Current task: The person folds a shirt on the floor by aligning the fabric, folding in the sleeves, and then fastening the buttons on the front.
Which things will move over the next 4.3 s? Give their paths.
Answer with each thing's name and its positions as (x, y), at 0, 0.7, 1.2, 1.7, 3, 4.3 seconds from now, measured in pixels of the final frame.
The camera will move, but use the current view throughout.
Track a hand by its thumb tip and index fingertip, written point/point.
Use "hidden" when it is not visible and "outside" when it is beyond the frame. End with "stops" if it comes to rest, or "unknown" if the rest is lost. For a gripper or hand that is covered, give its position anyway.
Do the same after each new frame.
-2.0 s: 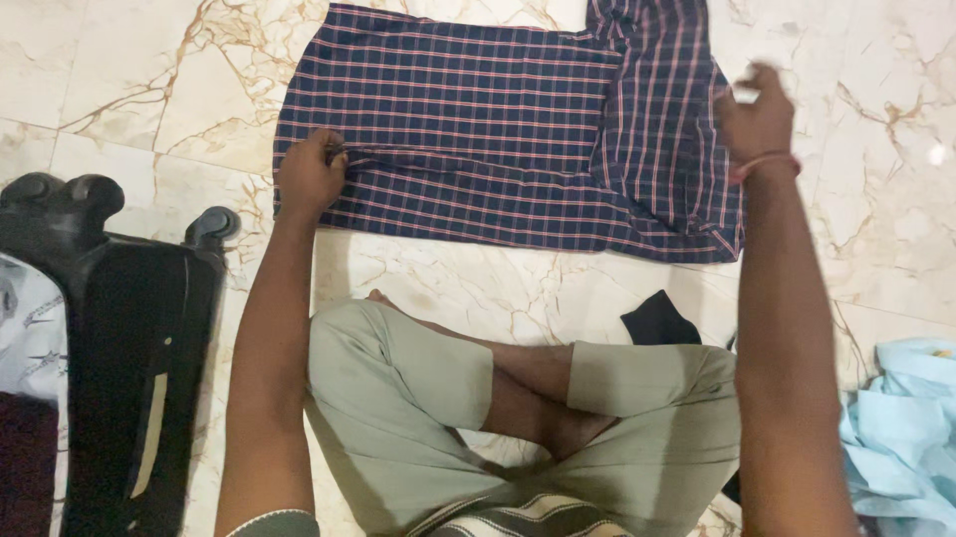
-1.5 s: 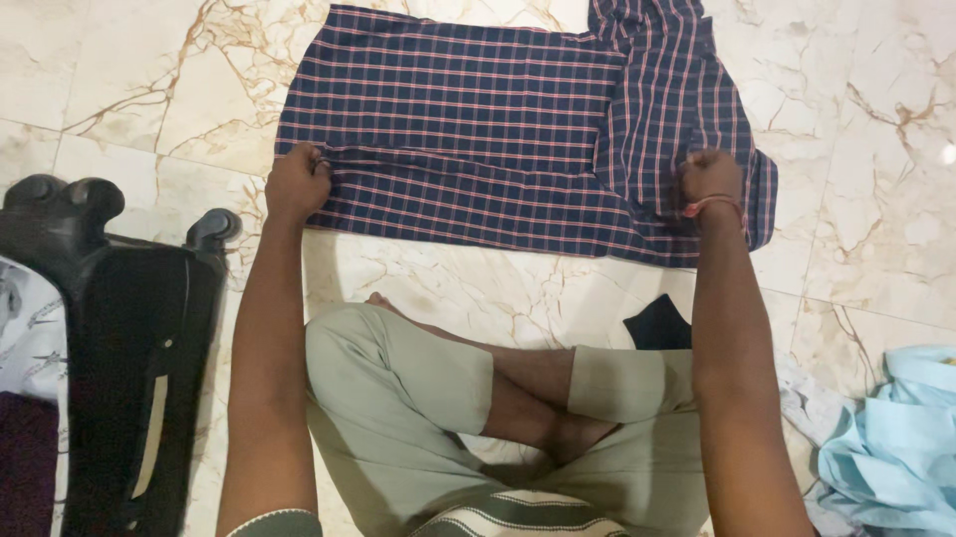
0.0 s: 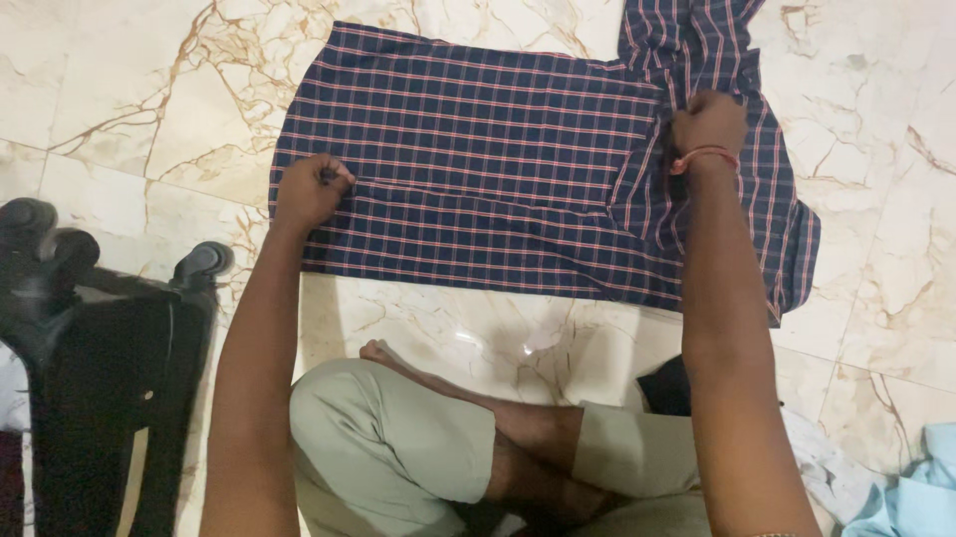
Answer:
left hand: (350, 177)/(345, 178) (340, 147)/(339, 144) (330, 180)/(299, 168) (312, 211)/(293, 216) (314, 245)/(309, 242) (274, 231)/(278, 236)
right hand: (674, 118)/(701, 101) (765, 52)/(769, 48) (678, 175)/(720, 148) (741, 239)/(765, 220) (775, 284)/(790, 261) (778, 285)/(785, 267)

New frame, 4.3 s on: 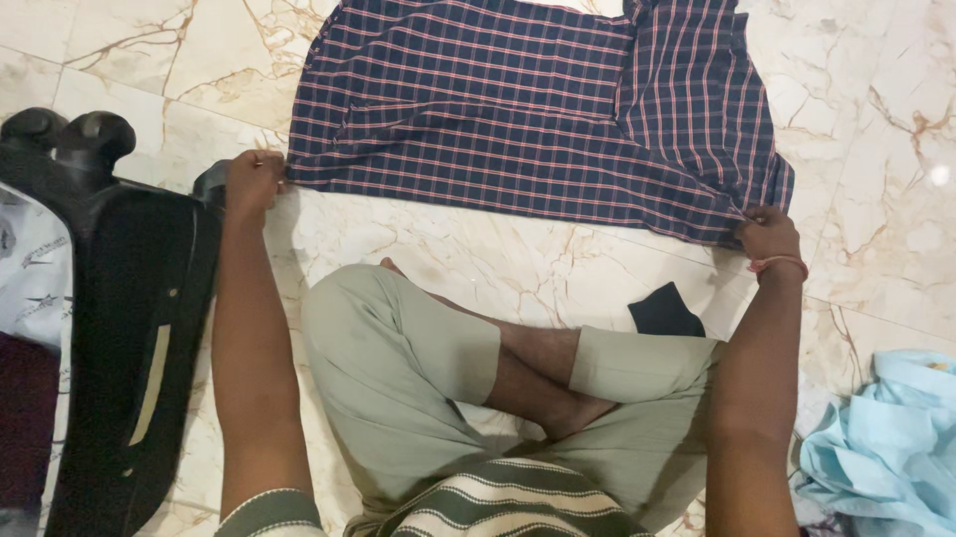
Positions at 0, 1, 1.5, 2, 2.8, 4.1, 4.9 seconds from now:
left hand: (280, 157)/(283, 163) (365, 138)/(359, 125) (364, 133)/(349, 94) (316, 167)/(303, 164) (451, 201)/(452, 144) (441, 186)/(437, 139) (385, 173)/(353, 128)
right hand: (741, 230)/(747, 215) (743, 229)/(752, 217) (724, 212)/(744, 189) (543, 228)/(543, 212) (459, 190)/(476, 149) (459, 184)/(481, 147) (612, 195)/(649, 173)

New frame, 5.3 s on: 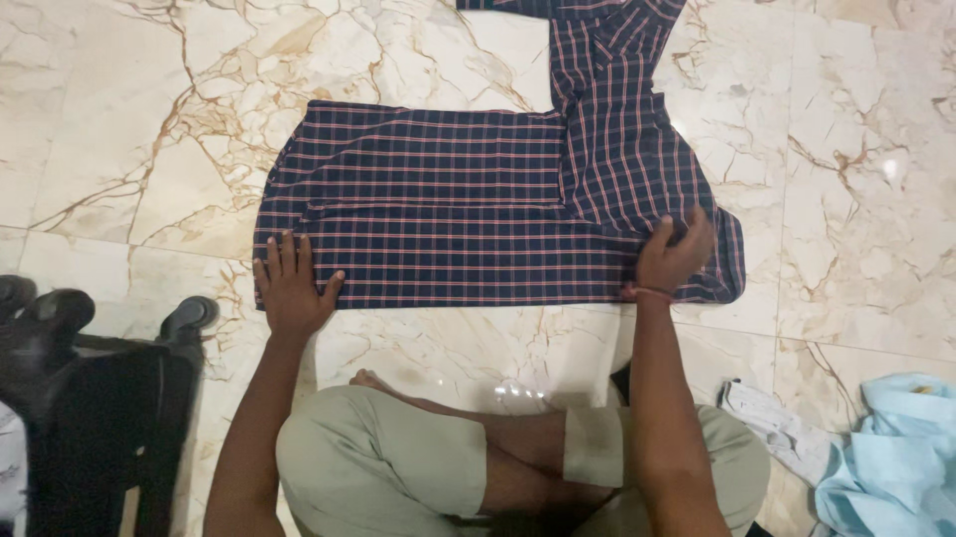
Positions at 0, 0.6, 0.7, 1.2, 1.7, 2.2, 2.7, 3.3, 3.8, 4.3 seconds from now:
navy and pink plaid shirt: (503, 209) (499, 215) (501, 215) (495, 210) (499, 212) (501, 230) (519, 234) (524, 238) (514, 244) (512, 241)
left hand: (342, 272)/(303, 236) (338, 272)/(301, 236) (339, 272)/(302, 236) (337, 272)/(299, 236) (337, 273)/(299, 239) (479, 257)/(437, 153) (499, 288)/(502, 265) (506, 323)/(528, 275) (493, 283)/(487, 262) (456, 241)/(453, 221)
right hand: (668, 217)/(696, 207) (624, 88)/(646, 81) (624, 86)/(632, 79) (604, 143)/(605, 137) (581, 115)/(584, 120) (568, 200)/(565, 196) (571, 265)/(568, 257) (533, 307)/(521, 265) (538, 304)/(542, 257) (528, 313)/(528, 265)

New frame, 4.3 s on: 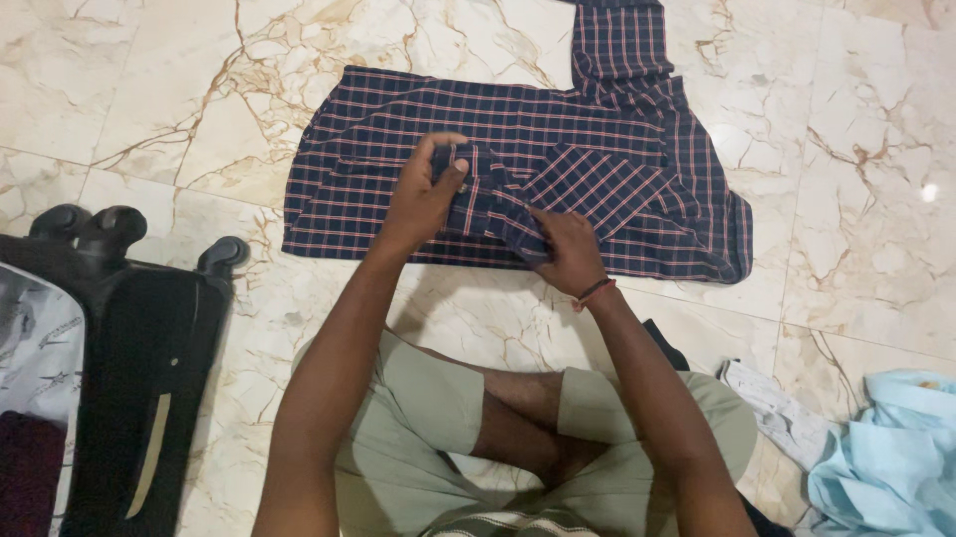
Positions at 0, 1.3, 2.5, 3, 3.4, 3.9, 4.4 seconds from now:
left hand: (468, 165)/(466, 149) (304, 117)/(298, 92) (320, 152)/(312, 136) (316, 154)/(298, 132) (311, 155)/(293, 135) (310, 162)/(296, 145) (291, 162)/(278, 147)
right hand: (532, 259)/(534, 211) (591, 247)/(584, 222) (704, 219)/(709, 222) (641, 227)/(655, 202) (586, 237)/(584, 226) (584, 246)/(581, 236) (589, 242)/(587, 238)

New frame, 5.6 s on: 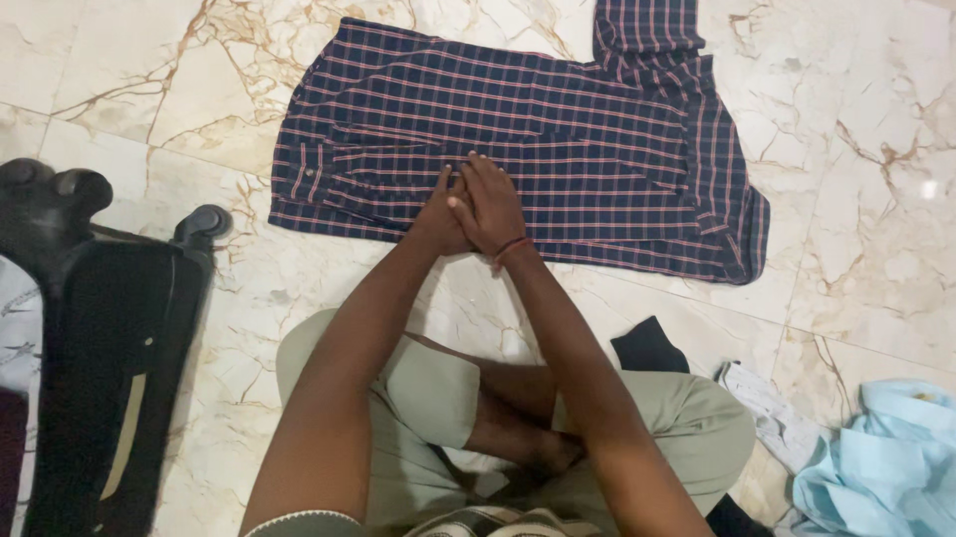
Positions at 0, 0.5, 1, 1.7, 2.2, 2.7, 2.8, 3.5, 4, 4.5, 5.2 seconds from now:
navy and pink plaid shirt: (526, 161) (530, 158) (531, 159) (536, 162) (531, 161) (534, 173) (535, 171) (536, 164) (546, 195) (544, 215) (542, 226)
left hand: (497, 233)/(495, 178) (450, 214)/(441, 162) (435, 220)/(410, 154) (420, 162)/(396, 128) (395, 50)/(388, 32) (377, 51)/(383, 22) (378, 41)/(383, 31) (362, 62)/(366, 56) (358, 136)/(361, 130) (358, 221)/(361, 215) (408, 225)/(402, 206)
right hand: (458, 199)/(472, 165) (519, 188)/(547, 151) (611, 202)/(648, 174) (662, 185)/(678, 173) (691, 53)/(702, 45) (691, 38)/(695, 39) (690, 40)/(689, 43) (769, 43)/(766, 32) (773, 187)/(777, 170) (735, 307)/(743, 292) (674, 242)/(692, 230)

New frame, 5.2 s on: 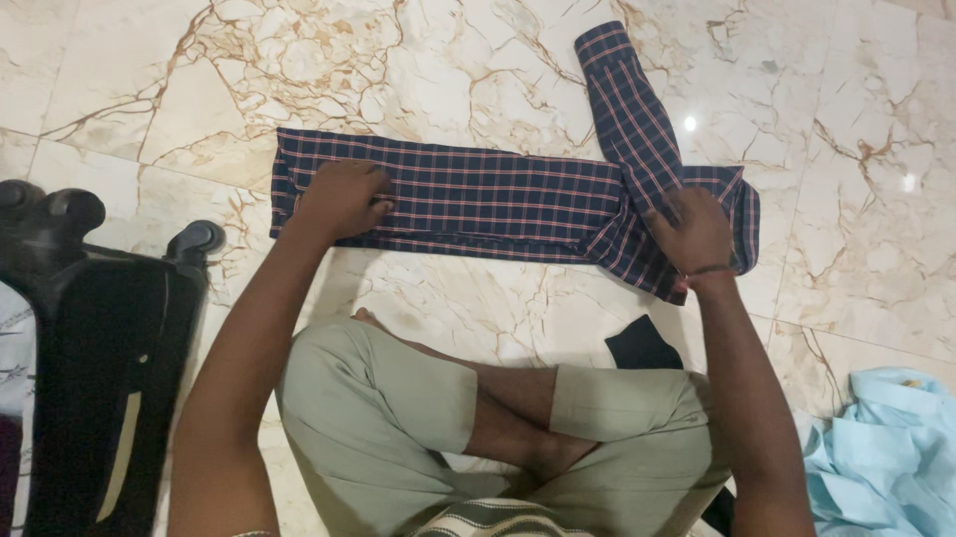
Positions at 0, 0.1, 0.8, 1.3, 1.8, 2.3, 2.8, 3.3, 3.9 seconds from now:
left hand: (387, 209)/(382, 191) (403, 207)/(400, 182) (413, 237)/(414, 191) (400, 221)/(389, 179) (382, 208)/(350, 162) (473, 214)/(466, 148) (465, 210)/(455, 151) (396, 187)/(371, 135) (367, 173)/(335, 129)
right hand: (649, 215)/(667, 203) (632, 197)/(659, 170) (670, 424)/(656, 421) (580, 280)/(574, 262) (544, 209)/(573, 168) (490, 198)/(516, 154) (504, 191)/(534, 151) (606, 183)/(638, 156) (649, 184)/(683, 168)

